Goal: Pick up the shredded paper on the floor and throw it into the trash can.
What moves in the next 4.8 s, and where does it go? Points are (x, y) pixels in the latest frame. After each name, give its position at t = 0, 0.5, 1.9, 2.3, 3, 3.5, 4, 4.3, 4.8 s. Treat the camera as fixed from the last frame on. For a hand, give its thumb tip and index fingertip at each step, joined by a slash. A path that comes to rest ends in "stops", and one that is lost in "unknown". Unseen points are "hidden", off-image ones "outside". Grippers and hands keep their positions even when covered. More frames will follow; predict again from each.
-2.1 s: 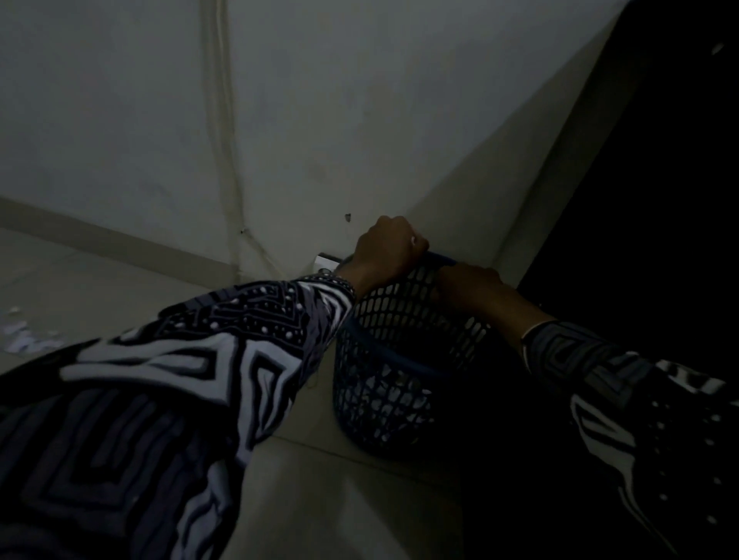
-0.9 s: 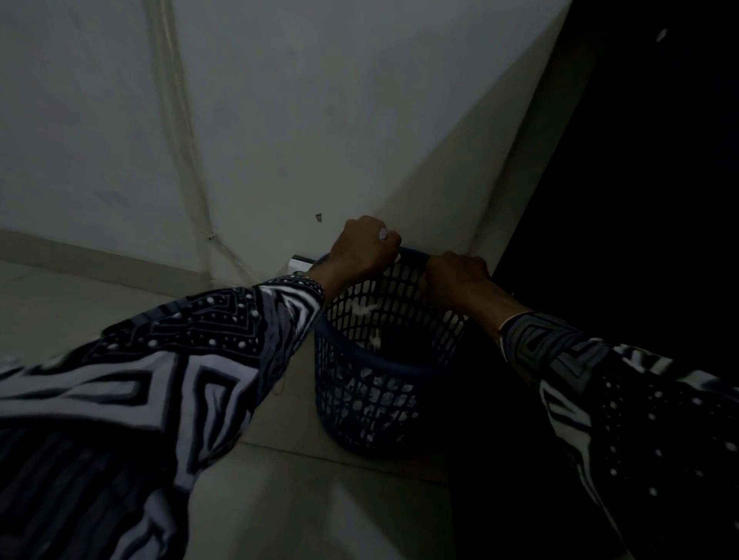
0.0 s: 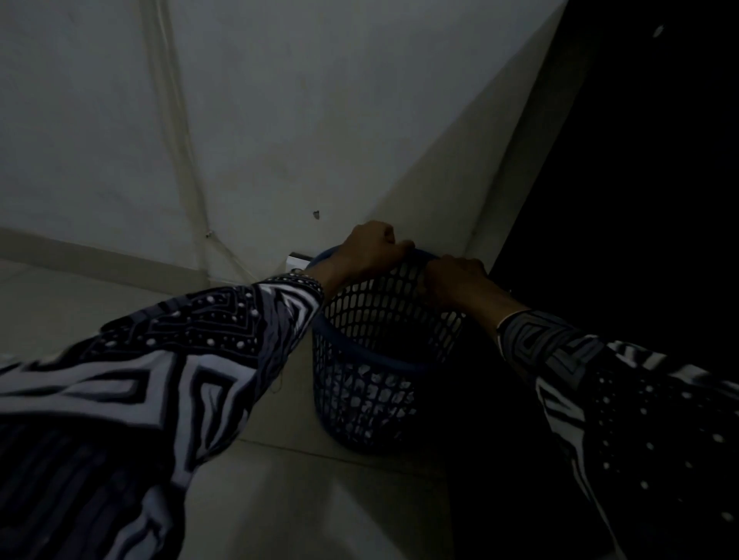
left hand: (409, 242)/(384, 253) (391, 245)/(368, 265) (123, 206)/(104, 178) outside unknown
right hand: (419, 285)/(435, 289) (420, 284)/(432, 285) (136, 215)/(109, 171) (3, 255)/outside unknown

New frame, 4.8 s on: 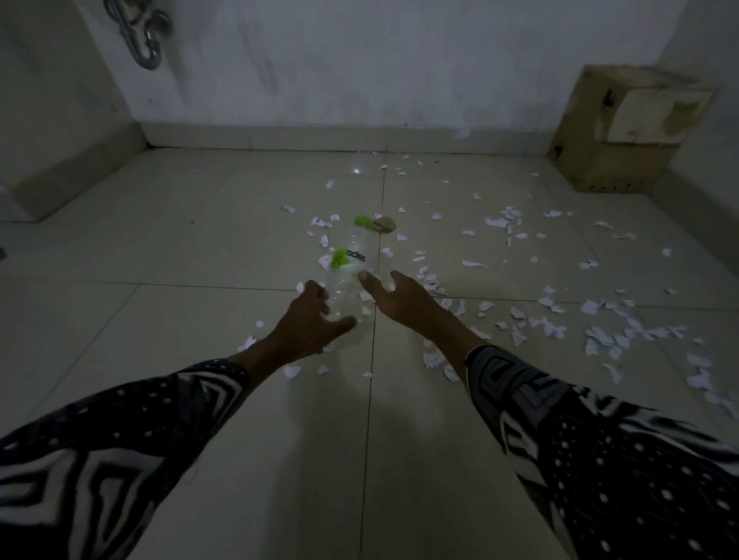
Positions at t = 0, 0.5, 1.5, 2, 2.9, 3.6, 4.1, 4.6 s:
clear plastic bottle with green cap: (349, 268) (419, 268) (394, 282) (405, 292) (433, 324) (488, 313) (716, 266) outside
small handful of white paper scraps: (324, 340) (324, 340) (324, 340) (336, 310) hidden hidden hidden hidden
left hand: (357, 319)/(329, 298) (383, 324)/(354, 278) (333, 357)/(297, 309) (358, 306)/(315, 275) (379, 329)/(368, 331) (429, 298)/(414, 302) (610, 256)/(587, 266) outside
right hand: (357, 271)/(387, 275) (380, 277)/(411, 276) (382, 319)/(409, 295) (386, 329)/(411, 309) (406, 361)/(434, 339) (455, 343)/(486, 339) (637, 305)/(682, 307) outside

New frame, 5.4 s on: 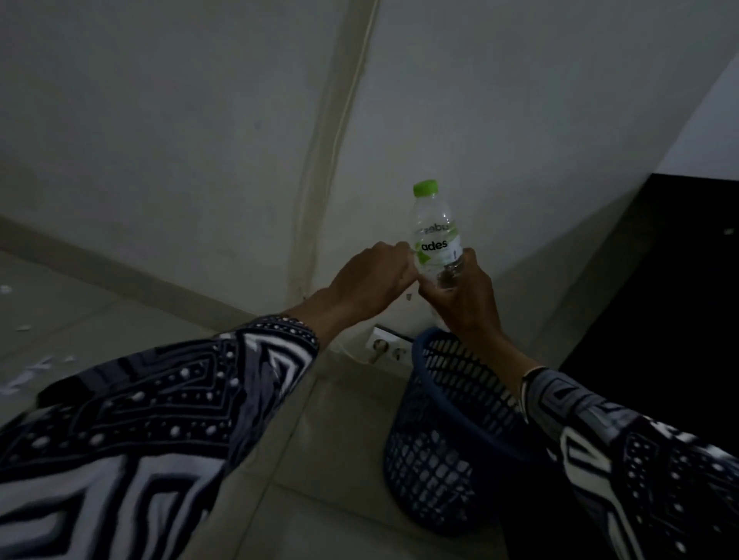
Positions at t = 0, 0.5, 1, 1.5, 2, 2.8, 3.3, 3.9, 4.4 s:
clear plastic bottle with green cap: (436, 238) (506, 280) (506, 322) (475, 409) hidden hidden hidden hidden hidden
left hand: (413, 264)/(397, 272) (503, 329)/(491, 335) (490, 380)/(473, 353) (488, 361)/(468, 368) (482, 357)/(476, 364) (327, 336)/(325, 297) (257, 327)/(259, 269) (103, 346)/(106, 279) outside
right hand: (416, 278)/(442, 263) (497, 319)/(514, 304) (500, 355)/(512, 339) (495, 360)/(513, 323) (492, 347)/(498, 326) (379, 311)/(377, 283) (256, 305)/(262, 270) (110, 325)/(113, 315) outside

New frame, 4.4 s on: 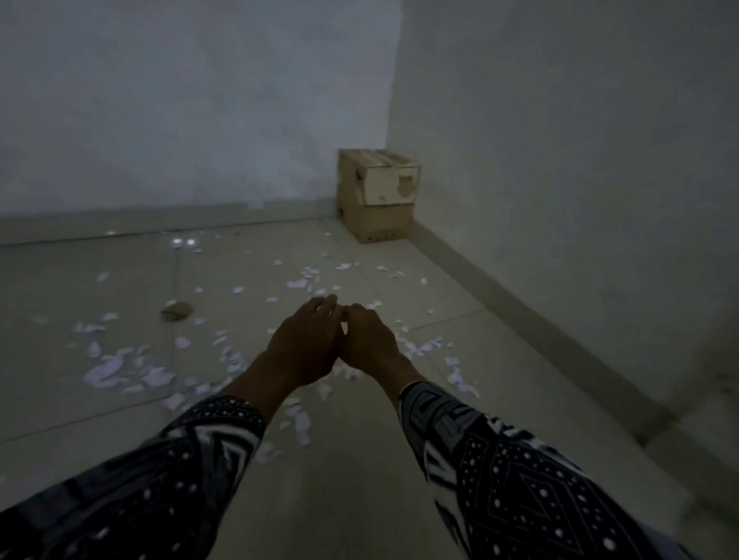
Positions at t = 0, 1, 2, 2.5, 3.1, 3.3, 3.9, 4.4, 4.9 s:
small cluster of white paper scraps: hidden (116, 487) (124, 479) (148, 478) (179, 476) hidden hidden hidden hidden
left hand: (340, 346)/(341, 301) (173, 552)/(145, 540) (130, 494)/(111, 465) (123, 504)/(119, 498) (180, 471)/(183, 487) (221, 464)/(225, 446) (256, 424)/(256, 420) (78, 439)/(75, 432) outside
right hand: (333, 326)/(337, 316) (221, 479)/(243, 424) (206, 465)/(209, 445) (187, 479)/(180, 476) (216, 444)/(189, 457) (213, 448)/(182, 449) (252, 417)/(244, 421) (194, 422)/(202, 429) (161, 453)/(171, 456)

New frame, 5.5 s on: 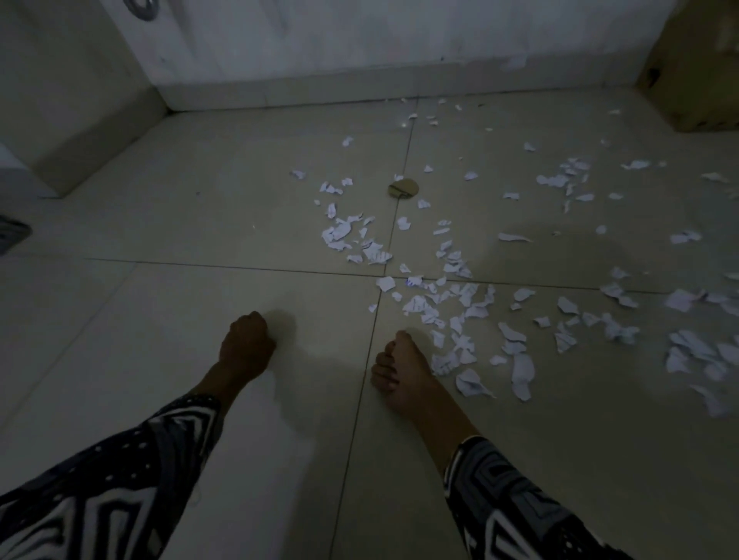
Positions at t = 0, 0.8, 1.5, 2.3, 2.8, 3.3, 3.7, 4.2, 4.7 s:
bunch of shredded white paper: (456, 341) (456, 341) (467, 355) (465, 306) (460, 301) (551, 337) (577, 321) (601, 345) (593, 346)
left hand: (265, 338)/(256, 331) (508, 342)/(507, 334) (488, 400)/(436, 315) (480, 308)/(464, 290) (454, 295)/(448, 313) (544, 302)/(539, 321) (565, 295)/(577, 330) (585, 288)/(617, 331) (602, 291)/(608, 300)
right hand: (397, 337)/(395, 355) (515, 328)/(508, 359) (628, 376)/(628, 394) (578, 361)/(570, 375) (573, 400)/(572, 420) (546, 379)/(554, 368) (576, 335)/(556, 323) (590, 322)/(566, 310) (594, 319)/(548, 304)

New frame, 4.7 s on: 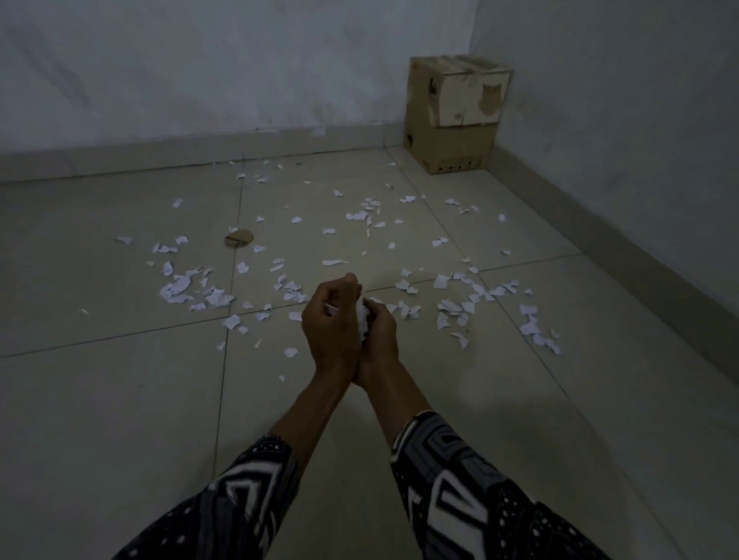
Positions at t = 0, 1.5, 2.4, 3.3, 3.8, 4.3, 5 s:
bunch of shredded white paper: (359, 316) (365, 340) (389, 386) stops
cluster of larger white paper scraps: (347, 351) (347, 351) (347, 351) (347, 351) (346, 350) (347, 326) (347, 319)
left hand: (347, 279)/(357, 285) (299, 276)/(342, 289) (288, 364)/(286, 345) (286, 353)/(277, 357) (360, 364)/(331, 338) (366, 333)/(329, 298) (354, 311)/(346, 314)
right hand: (363, 301)/(334, 298) (370, 329)/(351, 328) (395, 366)/(390, 378) (394, 370)/(390, 385) (389, 368)/(386, 379) (391, 365)/(389, 376) (391, 362)/(387, 376)

